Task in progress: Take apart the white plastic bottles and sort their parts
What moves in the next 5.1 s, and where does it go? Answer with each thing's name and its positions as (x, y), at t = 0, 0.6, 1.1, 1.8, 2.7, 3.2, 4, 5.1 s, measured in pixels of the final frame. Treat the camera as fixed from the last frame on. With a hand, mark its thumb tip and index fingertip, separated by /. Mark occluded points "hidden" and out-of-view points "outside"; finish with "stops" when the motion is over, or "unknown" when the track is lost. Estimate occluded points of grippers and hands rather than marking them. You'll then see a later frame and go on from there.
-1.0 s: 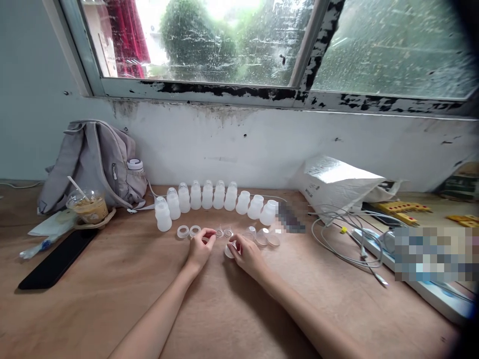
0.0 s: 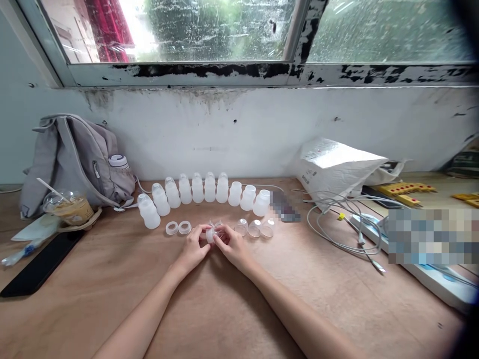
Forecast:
white plastic screw ring: (210, 236) (210, 238) (211, 239) (209, 238) (197, 229) (197, 228) (194, 226) (192, 225)
clear silicone nipple: (213, 234) (213, 237) (215, 238) (214, 238) (228, 228) stops
left hand: (208, 243)/(212, 229) (208, 245)/(214, 231) (211, 245)/(215, 232) (208, 246)/(213, 231) (198, 233)/(194, 222) (200, 234)/(202, 224) (199, 234)/(195, 221) (197, 232)/(196, 218)
right hand: (215, 236)/(214, 233) (216, 237)/(216, 238) (219, 238)/(217, 238) (221, 244)/(215, 236) (230, 231)/(227, 224) (231, 229)/(229, 228) (227, 228)/(225, 222) (225, 186)/(223, 174)

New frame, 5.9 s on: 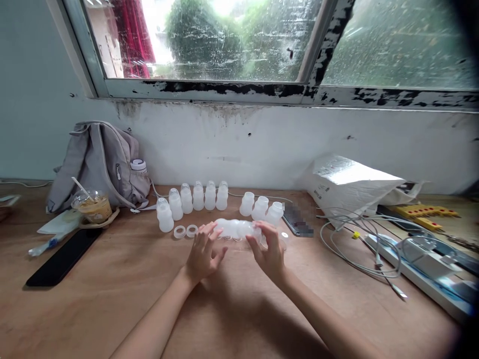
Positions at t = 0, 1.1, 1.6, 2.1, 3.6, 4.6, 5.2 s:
white plastic bottle body: (230, 229) (234, 261) (235, 260) (234, 260) (236, 259) stops
clear dome cap: (254, 231) (256, 252) (257, 250) (258, 250) (261, 248) (261, 246) (265, 248)
white plastic screw ring: (246, 230) (246, 254) (246, 252) (246, 253) (247, 251) (249, 250) (251, 251)
left hand: (224, 248)/(222, 230) (243, 269)/(242, 248) (244, 269)/(242, 246) (243, 268)/(241, 246) (243, 269)/(244, 244) (245, 269)/(244, 243) (244, 264)/(245, 245)
right hand: (251, 236)/(256, 226) (247, 260)/(250, 245) (249, 256)/(251, 244) (248, 259)/(251, 245) (252, 255)/(251, 243) (256, 250)/(252, 240) (256, 244)/(253, 245)

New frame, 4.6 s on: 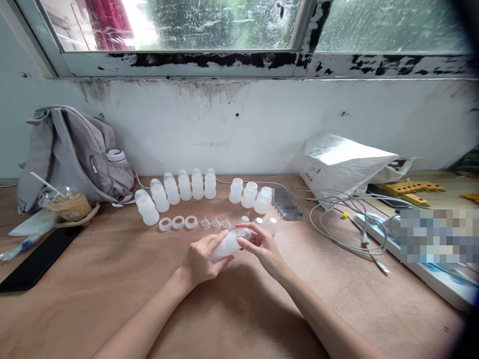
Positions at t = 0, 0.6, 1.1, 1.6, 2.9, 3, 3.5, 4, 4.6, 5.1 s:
white plastic bottle body: (222, 248) (225, 246) (218, 244) (221, 246) (232, 262) (232, 262) (222, 277) (223, 274) stops
clear dome cap: (244, 234) (248, 236) (276, 222) (277, 235) (278, 239) stops
white plastic screw ring: (234, 238) (237, 239) (229, 238) (231, 240) (242, 251) (242, 251) (234, 245) stops
clear silicone nipple: (241, 235) (243, 237) (235, 235) (238, 237) (247, 247) (248, 248) (239, 237) stops
left hand: (230, 258)/(229, 231) (229, 252)/(230, 233) (222, 249)/(223, 230) (225, 252)/(225, 233) (246, 277)/(242, 261) (247, 277)/(244, 262) (232, 271)/(241, 273) stops
right hand: (239, 239)/(237, 228) (240, 232)/(239, 233) (262, 216)/(270, 219) (269, 236)/(280, 232) (234, 246)/(246, 257) (234, 245)/(245, 257) (240, 247)/(234, 234) (245, 233)/(247, 237) stops

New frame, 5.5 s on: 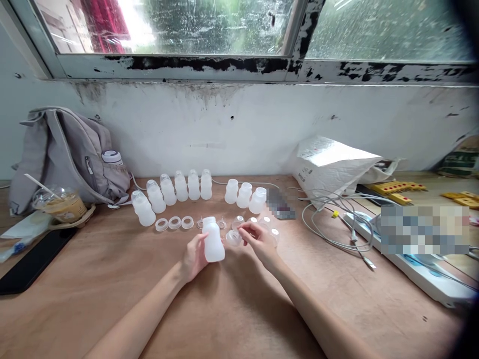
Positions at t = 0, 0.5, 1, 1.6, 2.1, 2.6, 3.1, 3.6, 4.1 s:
white plastic bottle body: (213, 241) (210, 235) (212, 212) (218, 190) stops
white plastic screw ring: (233, 238) (222, 253) (222, 253) (222, 253) (221, 251) (204, 232) (202, 235) (198, 245) (165, 239)
clear silicone nipple: (236, 233) (222, 251) (222, 251) (222, 251) (221, 250) (205, 231) (205, 235) (202, 244) (202, 237)
left hand: (209, 232)/(222, 236) (210, 232)/(207, 222) (201, 228)/(197, 216) (199, 228)/(202, 225) (223, 266)/(222, 241) (203, 240)/(203, 228) (201, 240)/(203, 233) (199, 250)/(200, 239) (165, 243)/(161, 238)
right hand: (239, 229)/(238, 231) (228, 239)/(225, 226) (226, 206)/(224, 209) (220, 182)/(218, 183) (221, 182)/(219, 183) (212, 223)/(211, 221) (207, 241)/(207, 235) (208, 247)/(203, 243) (204, 240)/(202, 235)

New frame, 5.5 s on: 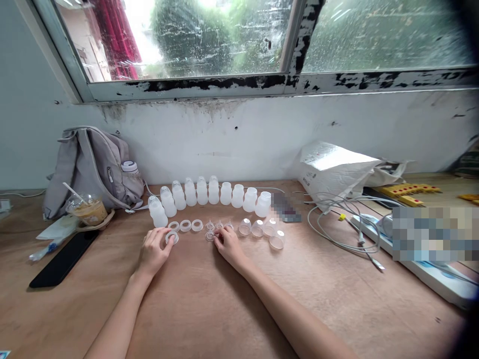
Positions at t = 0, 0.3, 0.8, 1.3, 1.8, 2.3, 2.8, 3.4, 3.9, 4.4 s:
white plastic bottle body: (213, 192) (213, 192) (213, 192) (213, 192) (213, 196) (216, 237) (218, 250) (217, 247) (220, 246) (220, 244)
clear dome cap: (213, 179) (213, 179) (213, 179) (213, 179) (218, 186) (236, 234) (239, 240) (240, 239) (245, 237) (248, 237)
white plastic screw ring: (213, 184) (213, 184) (213, 184) (213, 184) (216, 189) (229, 234) (230, 242) (231, 242) (234, 240) (233, 238)
left hand: (173, 237)/(173, 232) (195, 242)/(199, 239) (200, 233)/(204, 231) (203, 235)/(206, 235) (201, 233)/(206, 226) (218, 246)/(214, 229) (221, 256)/(220, 239) (223, 254)/(220, 240) (225, 252)/(224, 236) (220, 248)/(220, 232)
right hand: (216, 237)/(214, 237) (220, 238)/(216, 238) (224, 236)/(217, 233) (217, 189)/(212, 179) (212, 192)/(212, 185) (235, 232)/(236, 226) (228, 244)/(232, 236) (230, 239)/(234, 236) (234, 235)/(239, 233) (242, 226)/(245, 231)

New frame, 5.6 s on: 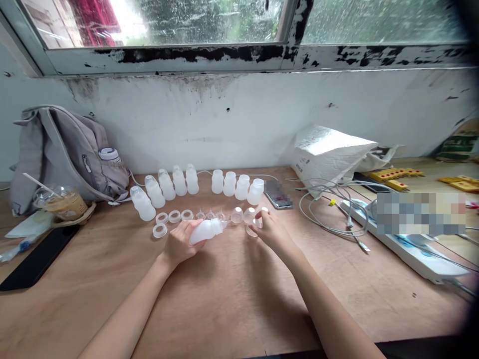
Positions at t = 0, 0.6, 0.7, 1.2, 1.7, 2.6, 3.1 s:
white plastic bottle body: (201, 232) (212, 239) (215, 241) (221, 246) (212, 248) (217, 249) (217, 248)
white plastic screw ring: (216, 226) (226, 230) (229, 232) (235, 235) (225, 223) (232, 229) (232, 228)
clear silicone nipple: (224, 224) (232, 227) (235, 229) (242, 230) (230, 215) (238, 221) (237, 220)
left hand: (203, 237)/(203, 222) (217, 246)/(213, 228) (219, 249)/(216, 230) (233, 255)/(225, 243) (210, 235)/(228, 244) (220, 240)/(225, 248) (219, 239)/(226, 248)
right hand: (254, 224)/(255, 220) (225, 224)/(226, 226) (224, 225)/(228, 230) (229, 224)/(238, 234) (233, 225)/(232, 220) (240, 213)/(241, 220) (242, 213)/(238, 215)

